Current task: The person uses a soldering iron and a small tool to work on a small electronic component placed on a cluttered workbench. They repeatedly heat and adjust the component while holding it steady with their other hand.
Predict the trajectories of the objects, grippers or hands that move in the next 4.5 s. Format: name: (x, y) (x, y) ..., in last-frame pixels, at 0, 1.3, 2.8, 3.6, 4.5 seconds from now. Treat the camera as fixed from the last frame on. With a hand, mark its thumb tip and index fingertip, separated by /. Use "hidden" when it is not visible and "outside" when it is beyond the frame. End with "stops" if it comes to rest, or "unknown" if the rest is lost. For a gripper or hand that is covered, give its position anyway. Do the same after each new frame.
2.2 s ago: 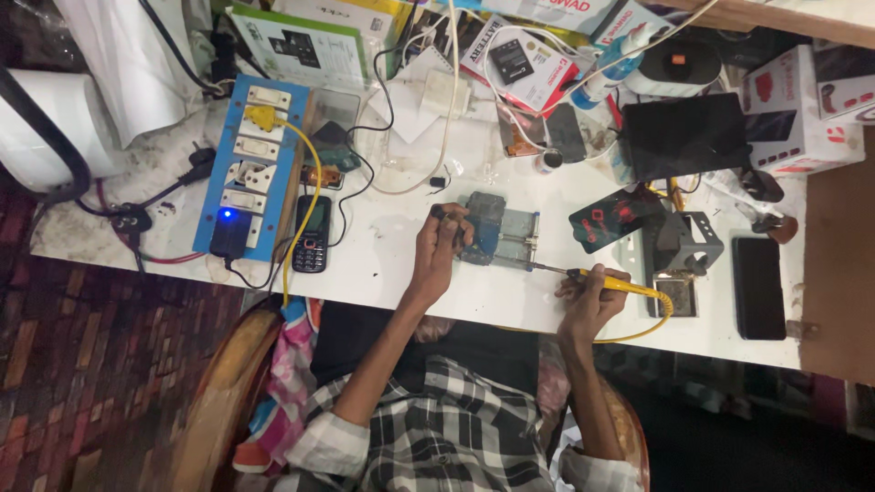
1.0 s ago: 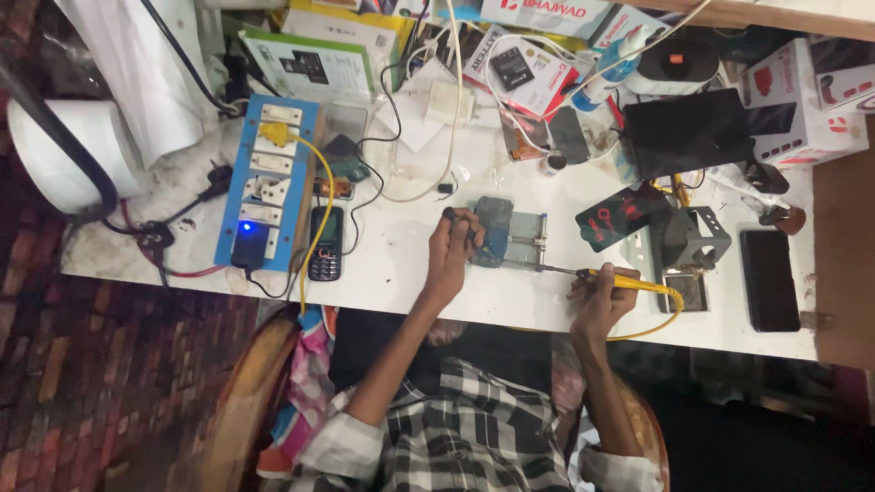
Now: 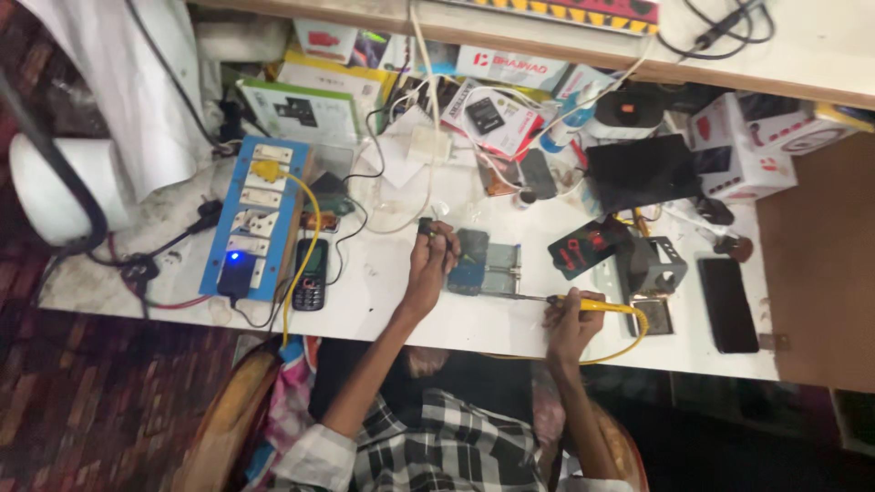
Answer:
small green and black hand tool: (440, 239) (460, 228) (450, 245) (445, 246) (451, 241)
left hand: (440, 234)/(451, 231) (463, 222)/(475, 216) (455, 242)/(458, 238) stops

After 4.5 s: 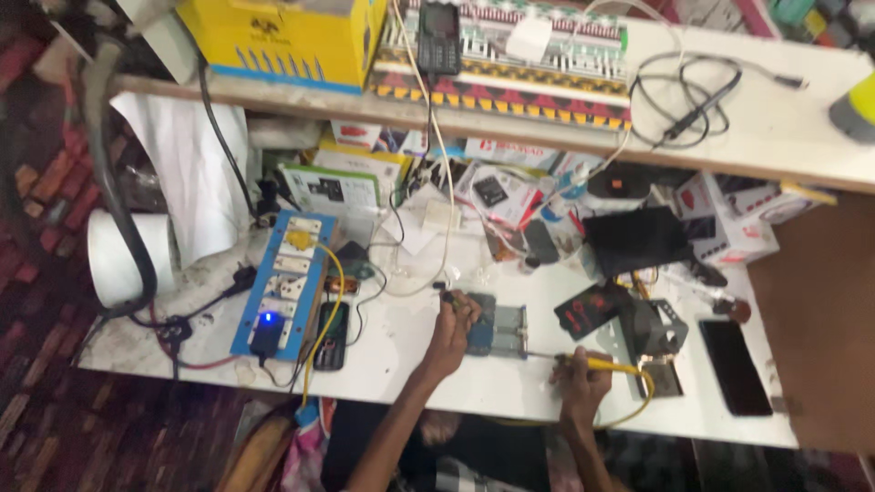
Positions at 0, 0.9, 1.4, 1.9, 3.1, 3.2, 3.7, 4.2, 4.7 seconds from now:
right hand: (580, 349)/(579, 354) (584, 347)/(586, 353) (597, 343)/(596, 352) (599, 349)/(598, 355) (584, 353)/(586, 362) stops

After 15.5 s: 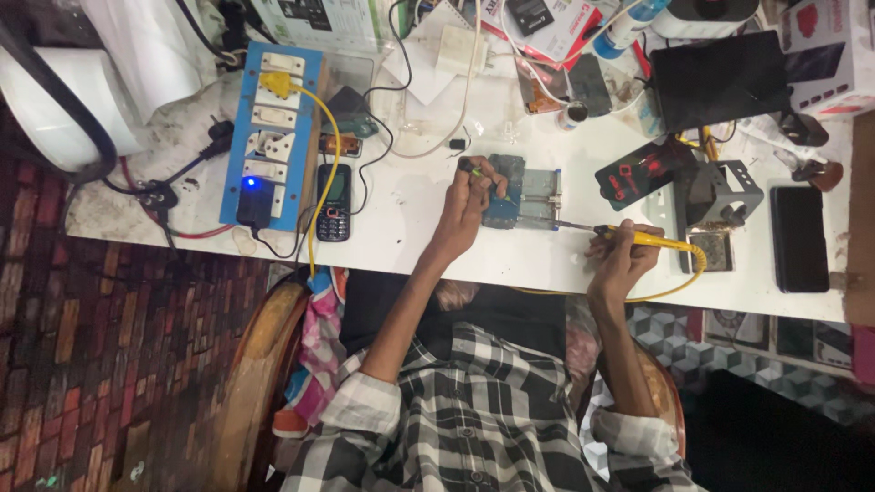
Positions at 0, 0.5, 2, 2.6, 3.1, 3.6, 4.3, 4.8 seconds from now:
right hand: (631, 222)/(630, 230) (630, 226)/(631, 232) (638, 238)/(641, 238) (633, 236)/(636, 241) (637, 236)/(638, 242) (630, 236)/(634, 243) (639, 232)/(636, 242) (632, 234)/(631, 241)

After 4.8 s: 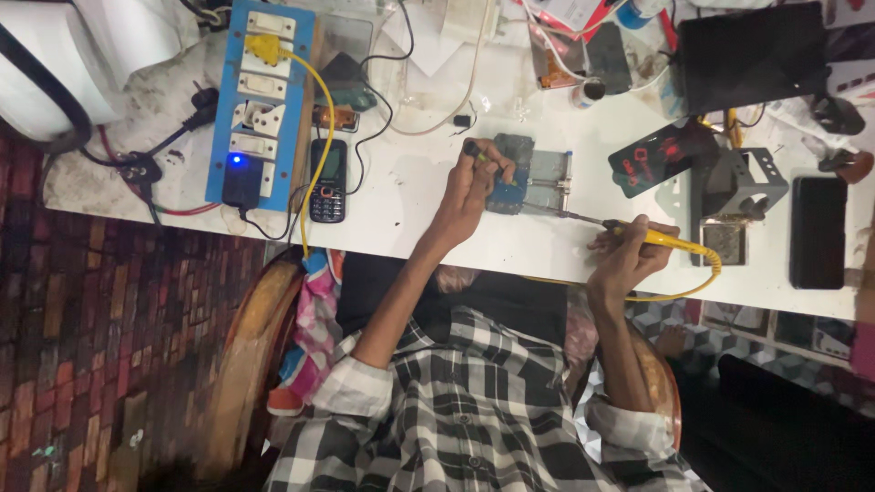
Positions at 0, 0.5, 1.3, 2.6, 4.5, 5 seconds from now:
yellow soldering iron: (634, 231) (639, 233) (641, 232) (635, 222) (640, 221) (659, 222)
small green and black hand tool: (487, 163) (488, 162) (489, 162) (489, 157) hidden outside
right hand: (644, 218)/(643, 225) (649, 218)/(645, 226) (648, 218)/(644, 226) (643, 211)/(640, 218) (653, 207)/(645, 217) (671, 208)/(660, 218)

